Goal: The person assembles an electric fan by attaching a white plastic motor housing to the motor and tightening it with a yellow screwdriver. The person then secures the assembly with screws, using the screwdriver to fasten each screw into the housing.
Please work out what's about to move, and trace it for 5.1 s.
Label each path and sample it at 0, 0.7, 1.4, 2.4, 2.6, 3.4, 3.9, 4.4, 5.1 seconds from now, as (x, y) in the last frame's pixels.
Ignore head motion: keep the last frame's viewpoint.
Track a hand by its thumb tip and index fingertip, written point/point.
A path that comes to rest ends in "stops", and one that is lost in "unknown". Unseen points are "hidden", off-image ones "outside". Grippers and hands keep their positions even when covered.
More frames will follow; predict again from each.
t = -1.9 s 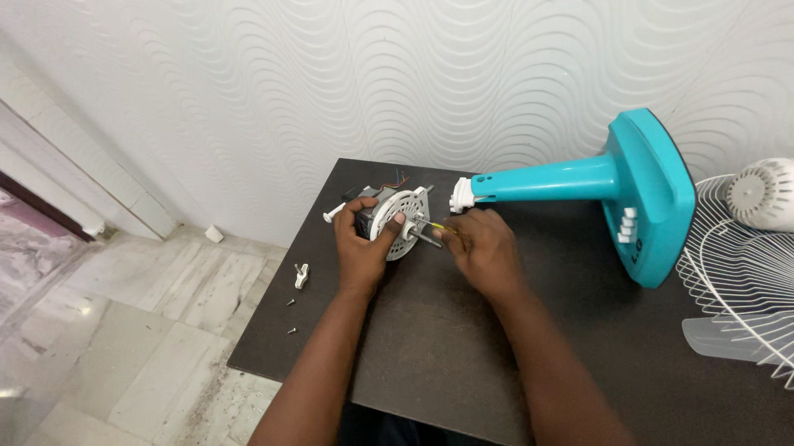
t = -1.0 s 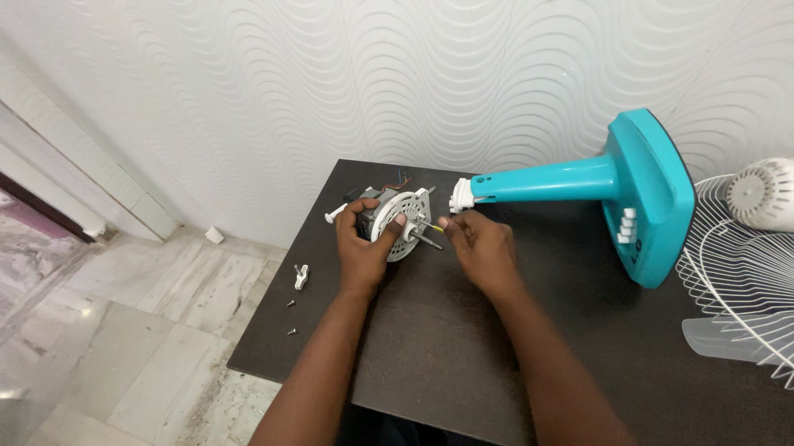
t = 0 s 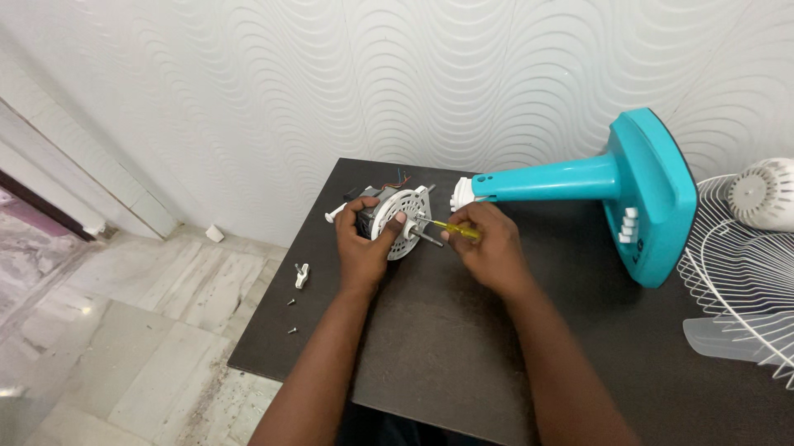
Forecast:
fan motor with white plastic housing: (392, 221) (392, 219) (394, 219) (399, 223) stops
yellow screwdriver: (452, 228) (450, 227) (449, 228) (443, 218) (478, 213) (468, 215) stops
left hand: (403, 218)/(377, 203) (403, 218)/(379, 202) (404, 217)/(379, 201) (401, 219)/(382, 203) (399, 216)/(386, 203) (400, 215)/(387, 203) (408, 214)/(376, 201) (334, 209)/(352, 205) (324, 299)/(316, 290)
right hand: (445, 232)/(456, 221) (439, 227)/(452, 222) (438, 232)/(445, 223) (443, 221)/(456, 242) (455, 208)/(458, 226) (437, 228)/(458, 229) (435, 225)/(457, 226) (437, 225)/(456, 226) (433, 228)/(447, 223)

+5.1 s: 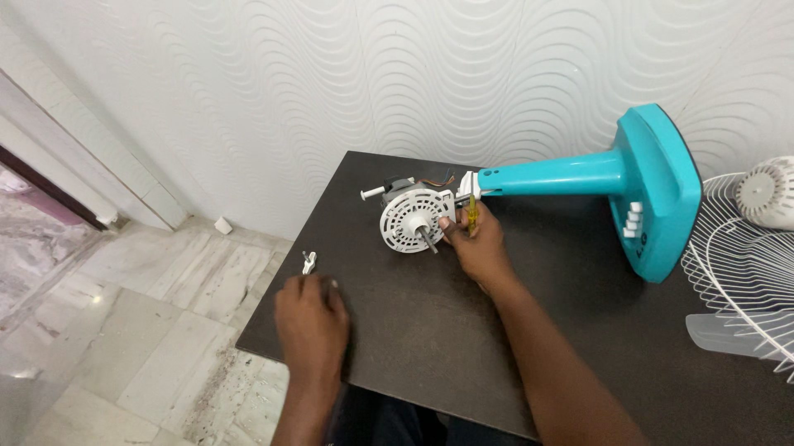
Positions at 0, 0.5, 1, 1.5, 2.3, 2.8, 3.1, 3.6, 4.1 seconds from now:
fan motor with white plastic housing: (413, 217) (412, 216) (415, 215) (417, 215) (423, 203) (425, 203) (423, 211) stops
small metal screw: hidden hidden hidden (395, 272) (445, 216) (436, 220) hidden hidden hidden
left hand: (332, 288)/(324, 279) (317, 288)/(314, 291) (386, 273)/(385, 265) (396, 269)/(397, 270) (434, 220)/(437, 214) (427, 222)/(425, 211) (426, 213)/(399, 190) (416, 206)/(403, 198) (421, 208)/(409, 213)
right hand: (442, 221)/(455, 217) (441, 221)/(461, 224) (444, 220)/(461, 225) (446, 221)/(460, 226) (454, 212)/(441, 221) (442, 220)/(436, 221) (445, 216)/(444, 215) stops

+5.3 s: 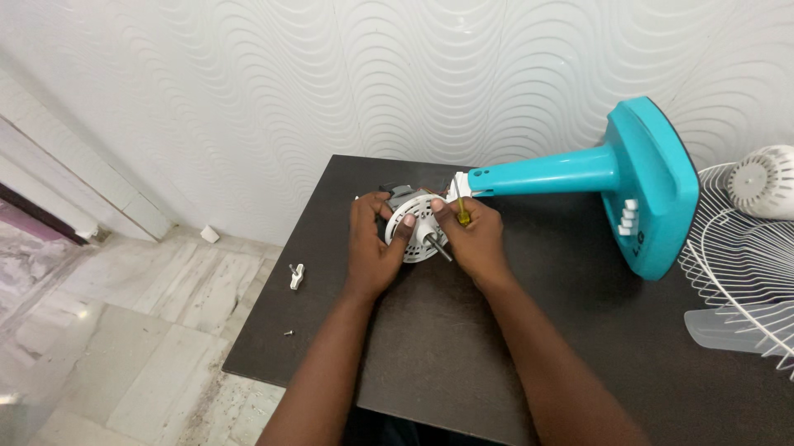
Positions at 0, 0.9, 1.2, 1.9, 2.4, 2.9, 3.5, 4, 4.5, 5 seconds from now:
fan motor with white plastic housing: (412, 223) (397, 214) (396, 212) (394, 208) (393, 206) stops
yellow screwdriver: (463, 209) (450, 214) (443, 221) stops
left hand: (410, 217)/(390, 211) (398, 216)/(365, 192) (397, 215)/(363, 194) (395, 213)/(360, 195) (397, 212)/(358, 191) stops
right hand: (433, 204)/(438, 221) (435, 215)/(445, 208) (434, 225)/(437, 211) (431, 225)/(436, 209) (436, 226)/(444, 211) (436, 219)/(449, 210) (438, 223)/(448, 211) (436, 220)/(454, 218) (438, 216)/(452, 218) (433, 222)/(451, 215)

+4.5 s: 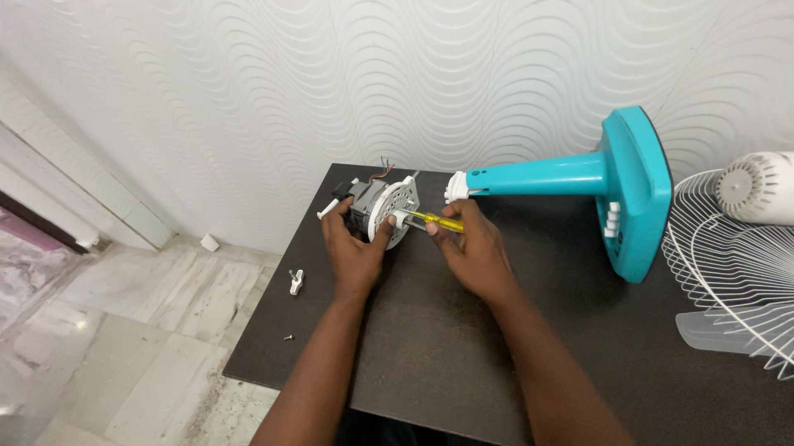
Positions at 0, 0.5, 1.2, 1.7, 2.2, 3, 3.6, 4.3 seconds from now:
right hand: (433, 222)/(447, 223) (428, 228)/(446, 220) (431, 222)/(450, 232) (428, 226)/(447, 238) (426, 228)/(437, 226) (424, 232)/(438, 225) (424, 232)/(436, 223) (419, 241)/(429, 227)

